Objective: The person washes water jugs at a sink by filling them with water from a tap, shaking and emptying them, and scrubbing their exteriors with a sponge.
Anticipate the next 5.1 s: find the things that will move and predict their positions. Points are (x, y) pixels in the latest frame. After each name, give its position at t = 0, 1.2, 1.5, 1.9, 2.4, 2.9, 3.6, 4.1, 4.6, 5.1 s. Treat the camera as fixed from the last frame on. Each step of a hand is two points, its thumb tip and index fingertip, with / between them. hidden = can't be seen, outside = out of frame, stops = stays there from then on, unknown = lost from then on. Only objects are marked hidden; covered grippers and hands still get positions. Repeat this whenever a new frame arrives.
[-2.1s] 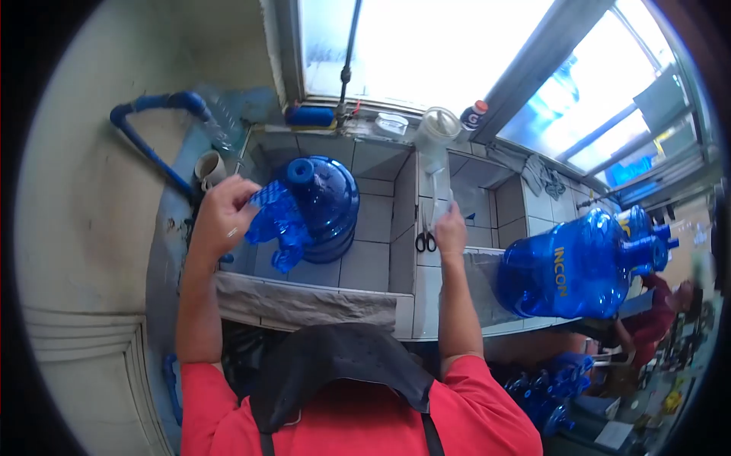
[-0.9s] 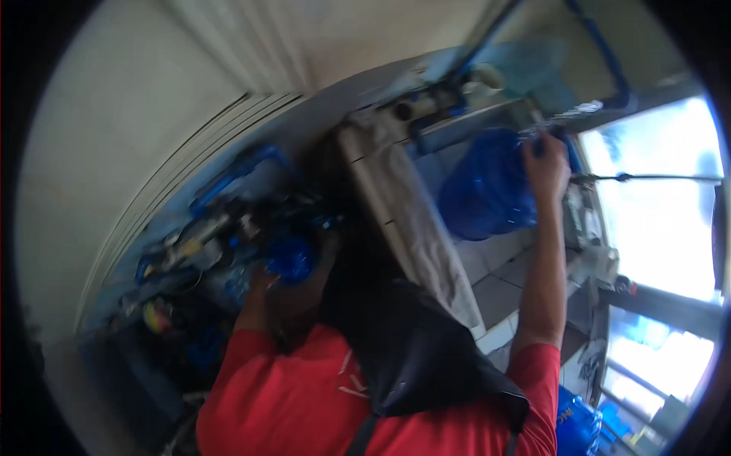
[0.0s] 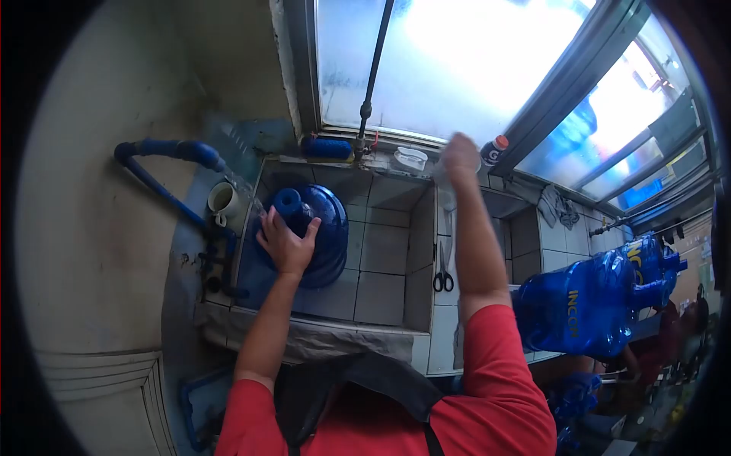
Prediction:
blue water jug with yellow lettering: (311, 234) (304, 233) (305, 233) (305, 234) (308, 222) (323, 226) (319, 219) (318, 255) (316, 265) (315, 252)
pale scrubbing sponge: hidden hidden hidden hidden (316, 241) (363, 224) (344, 232) (373, 239) (381, 261) (378, 234)
left hand: (316, 223)/(273, 205) (295, 215)/(277, 182) (297, 217)/(277, 184) (302, 218)/(277, 188) (310, 185)/(302, 187) (352, 196)/(343, 196) (266, 194)/(260, 196) (262, 235)/(254, 236) (262, 209)/(249, 213) (269, 218)/(263, 201)
right hand: (443, 146)/(446, 147) (256, 208)/(257, 175) (260, 197)/(266, 178) (263, 181)/(276, 180) (308, 243)/(318, 217) (350, 222)/(365, 202) (336, 245)/(354, 224) (369, 236)/(370, 226) (375, 251)/(373, 250) (378, 222)/(369, 235)

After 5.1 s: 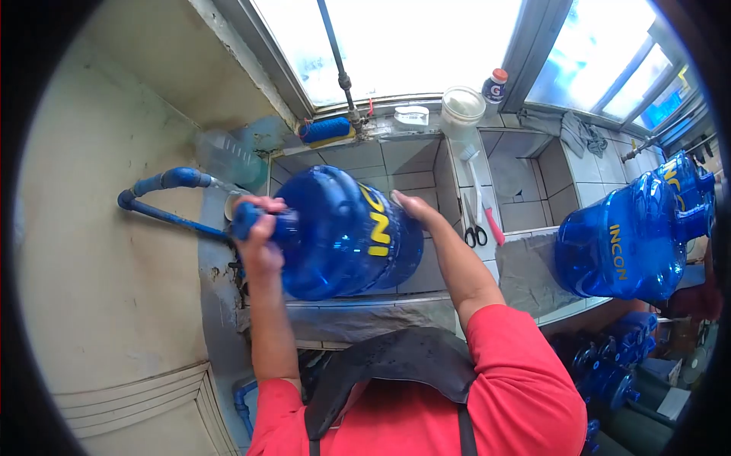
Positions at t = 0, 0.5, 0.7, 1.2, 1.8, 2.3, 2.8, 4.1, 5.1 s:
blue water jug with yellow lettering: (343, 234) (336, 228) (343, 225) (344, 213) (328, 212) (307, 230) (305, 229) (318, 234) (318, 225)
pale scrubbing sponge: (399, 201) (417, 207) (424, 210) (366, 205) (446, 109) hidden hidden hidden hidden
left hand: (268, 215)/(259, 200) (251, 212)/(249, 191) (256, 205)/(257, 207) (274, 197)/(269, 201) (286, 198)/(265, 192) (278, 186)/(267, 183) (269, 182)/(262, 175) (278, 174)/(281, 189) (298, 165)/(304, 187)
right hand: (395, 189)/(391, 204) (414, 195)/(396, 210) (421, 196)/(401, 208) (358, 216)/(365, 192) (445, 83)/(456, 90) (256, 193)/(267, 192) (234, 186)/(230, 191) (280, 240)/(280, 195) (490, 209)/(499, 205)

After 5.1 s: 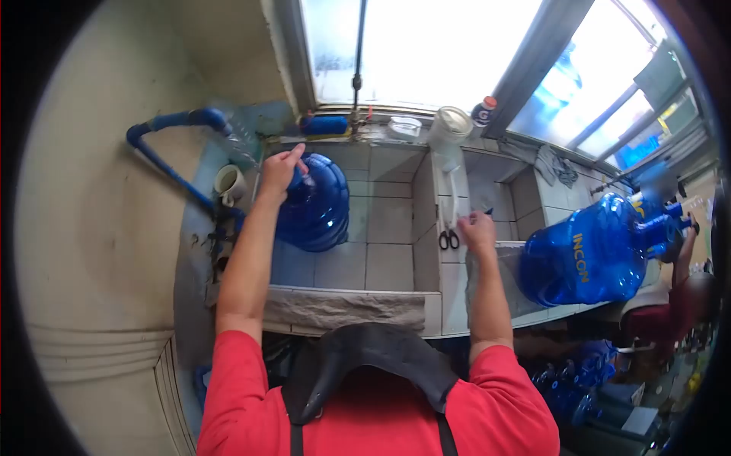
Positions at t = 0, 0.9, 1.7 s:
blue water jug with yellow lettering: (308, 205) (301, 221) (300, 214)
pink-handled knife: (469, 223) (303, 190) (320, 173)
left hand: (302, 145)/(302, 167) (292, 142)/(289, 163) (286, 143)/(290, 153)
right hand: (464, 218)/(472, 216) (282, 173)/(297, 193) (323, 179)/(333, 167)

